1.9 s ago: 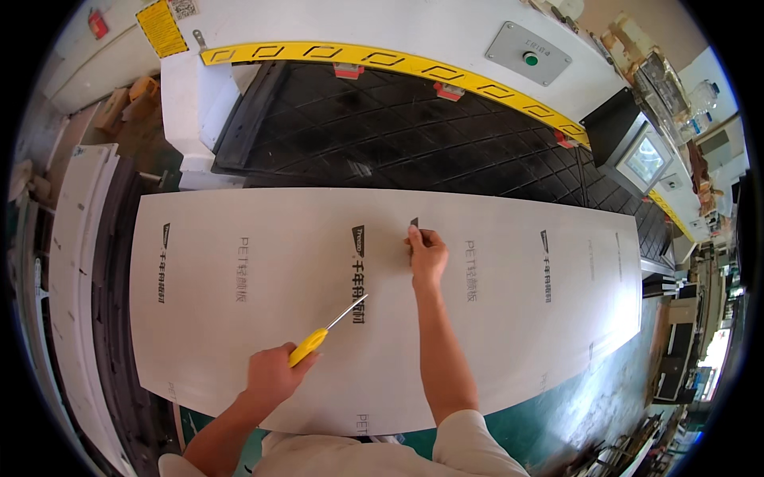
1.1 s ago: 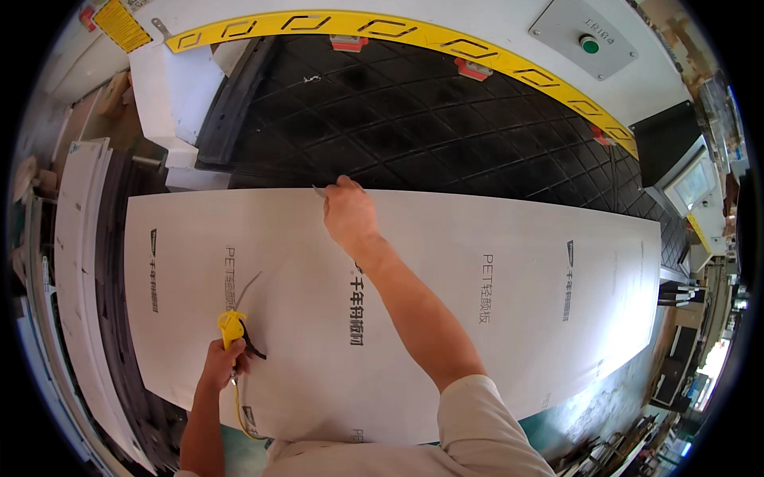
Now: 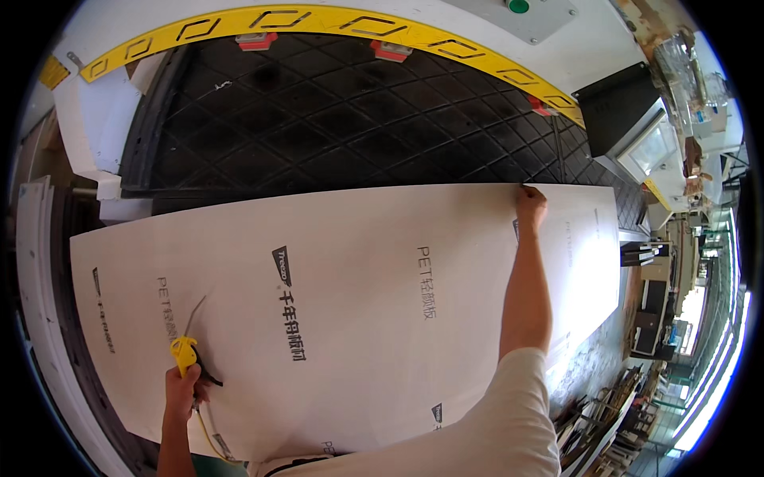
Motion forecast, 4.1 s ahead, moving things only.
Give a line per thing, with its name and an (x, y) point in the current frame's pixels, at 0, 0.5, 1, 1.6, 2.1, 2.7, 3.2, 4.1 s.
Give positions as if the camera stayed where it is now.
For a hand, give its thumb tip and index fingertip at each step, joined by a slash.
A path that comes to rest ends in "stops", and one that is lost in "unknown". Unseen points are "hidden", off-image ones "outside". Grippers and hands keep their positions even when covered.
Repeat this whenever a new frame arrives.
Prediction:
yellow air blow gun: (184, 354) (184, 350) (114, 385) (99, 376) (103, 376) (110, 389) (84, 366) (53, 248)
small metal scraper blade: (524, 187) (310, 183) (361, 182) (252, 189) (341, 185) (115, 217) (98, 249) (109, 275)
left hand: (195, 363)/(198, 372) (194, 367)/(199, 374) (123, 393)/(128, 393) (109, 385)/(113, 389) (114, 387)/(117, 390) (112, 397)/(117, 399) (89, 375)/(92, 376) (57, 261)/(56, 252)
right hand: (523, 189)/(525, 188) (326, 181)/(327, 183) (359, 182)/(367, 180) (247, 188)/(256, 185) (335, 184)/(344, 184) (118, 218)/(116, 217) (92, 247)/(98, 243) (107, 281)/(112, 278)

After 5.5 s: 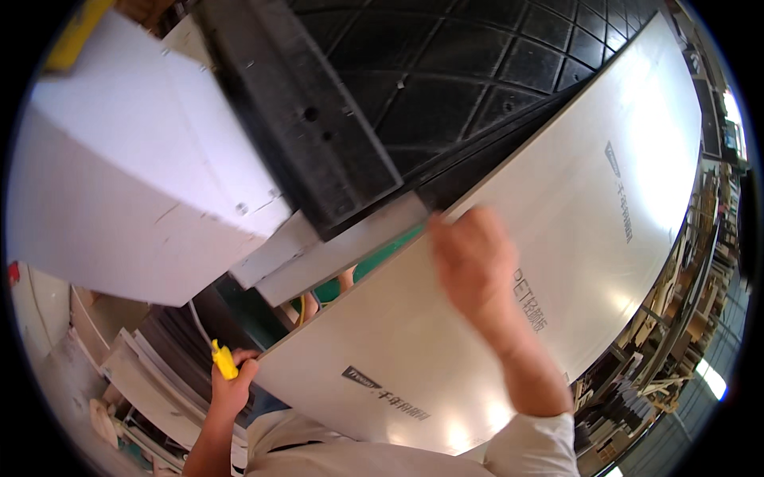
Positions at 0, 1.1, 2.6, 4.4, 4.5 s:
yellow air blow gun: (223, 360) (201, 361) (295, 431) (304, 447) (303, 450)
small metal scraper blade: (434, 217) hidden (243, 359) (378, 444) (377, 446)
left hand: (254, 364)/(257, 358) (216, 365)/(220, 362) (305, 429)/(306, 426) (313, 439)/(313, 434) (312, 442)/(312, 436)
right hand: (446, 234)/(440, 222) (371, 283)/(374, 286) (266, 365)/(256, 366) (396, 444)/(383, 444) (392, 441)/(380, 441)

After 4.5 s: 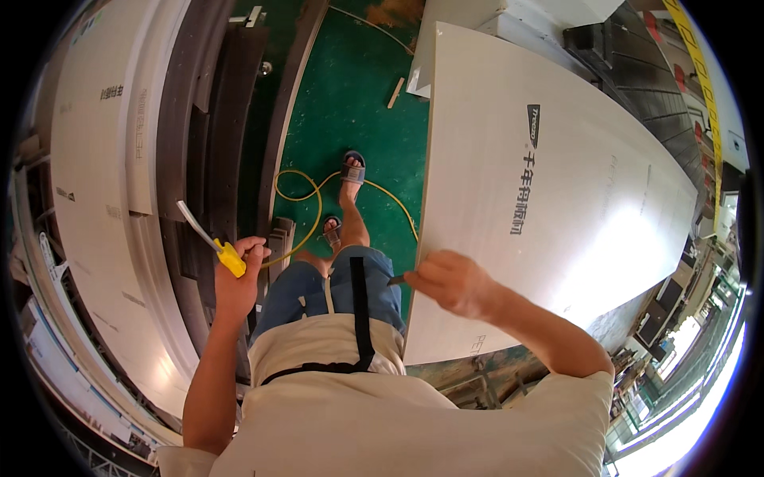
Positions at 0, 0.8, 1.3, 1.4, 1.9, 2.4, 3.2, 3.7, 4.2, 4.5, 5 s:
yellow air blow gun: (230, 259) (265, 328) (317, 355) (331, 361) (354, 372) (365, 416) (379, 419) (421, 408) (464, 404) (460, 398) (488, 380)
small metal scraper blade: (398, 280) (402, 351) hidden hidden hidden (429, 354) (461, 342) (458, 286) (421, 326) (393, 355) (493, 350)
left hand: (259, 249)/(262, 244) (298, 325)/(296, 319) (331, 355)/(321, 346) (344, 363)/(333, 355) (361, 375)/(357, 373) (366, 421)/(358, 421) (386, 424)/(377, 423) (430, 410)/(434, 418) (472, 403)/(459, 404) (467, 391)/(462, 394) (494, 373)/(495, 374)
right hand: (427, 278)/(414, 269) (421, 342)/(411, 339) (415, 329)/(412, 328) (409, 368)/(404, 369) (404, 349)/(402, 349) (431, 358)/(434, 350) (459, 351)/(452, 341) (464, 293)/(453, 283) (433, 321)/(425, 322) (400, 351)/(396, 351) (494, 338)/(487, 346)

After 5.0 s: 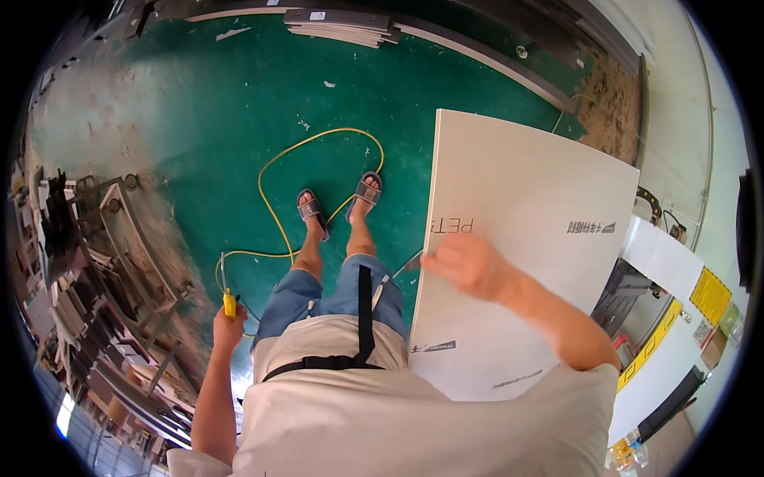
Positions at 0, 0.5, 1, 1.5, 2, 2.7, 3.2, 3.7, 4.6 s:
yellow air blow gun: (229, 304) (241, 301) (245, 309) (250, 349) (258, 347) (266, 377) (289, 395) (282, 394) (284, 400)
small metal scraper blade: (414, 265) (425, 160) (397, 372) (395, 389) (392, 401) hidden hidden (391, 413) (385, 429)
left hand: (243, 309)/(240, 311) (256, 304)/(251, 306) (258, 315)/(257, 314) (264, 353)/(263, 352) (269, 354)/(268, 353) (276, 381)/(276, 380) (298, 398)/(297, 398) (289, 398)/(289, 398) (292, 403)/(293, 403)
right hand: (441, 256)/(429, 251) (451, 170)/(442, 164) (418, 369)/(409, 365) (433, 238)/(433, 230) (407, 405)/(401, 402) (407, 381)/(404, 379) (406, 406)/(405, 403) (402, 416)/(396, 415) (395, 432)/(393, 432)

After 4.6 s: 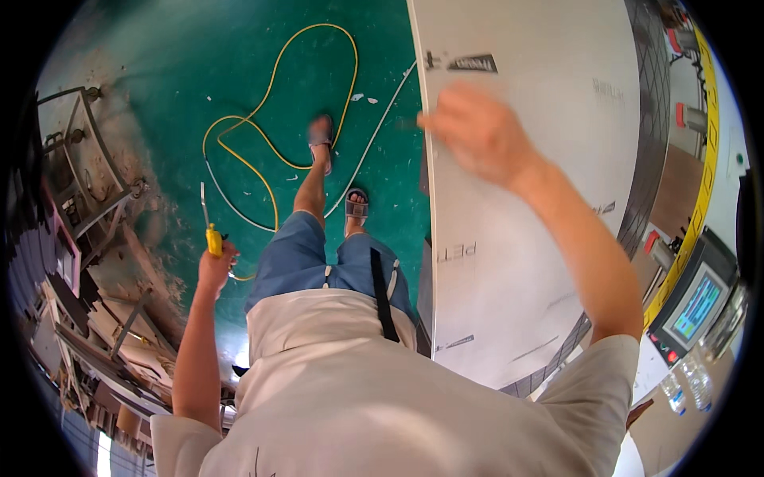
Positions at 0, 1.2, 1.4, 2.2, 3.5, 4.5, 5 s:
yellow air blow gun: (214, 241) (266, 337) (266, 342) (282, 375) (323, 397) (334, 389) (354, 394)
small metal scraper blade: (409, 123) (422, 333) hidden hidden (428, 411) (440, 407) (445, 401)
left hand: (230, 249)/(232, 251) (279, 340)/(279, 339) (279, 345)/(279, 344) (295, 375)/(295, 374) (332, 398)/(332, 397) (341, 392)/(339, 390) (362, 397)/(351, 395)
right hand: (443, 134)/(434, 127) (441, 335)/(435, 335) (440, 369)/(433, 366) (434, 346)/(432, 344) (435, 410)/(432, 410) (443, 408)/(442, 408) (430, 405)/(428, 404)

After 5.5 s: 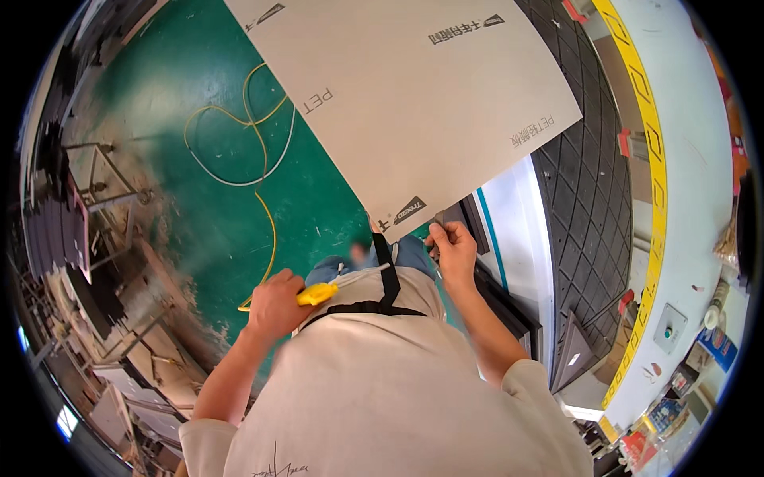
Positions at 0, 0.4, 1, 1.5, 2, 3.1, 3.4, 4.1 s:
yellow air blow gun: (318, 293) (268, 235) (238, 182) (221, 66) outside outside outside outside
small metal scraper blade: (437, 225) (519, 154) (403, 237) (421, 106) outside hidden hidden hidden
left hand: (321, 299)/(297, 295) (278, 244)/(253, 241) (237, 193)/(222, 177) (218, 74)/(201, 80) outside outside outside outside
right hand: (433, 227)/(434, 230) (516, 165)/(518, 162) (396, 240)/(399, 242) (411, 105)/(414, 108) outside unknown

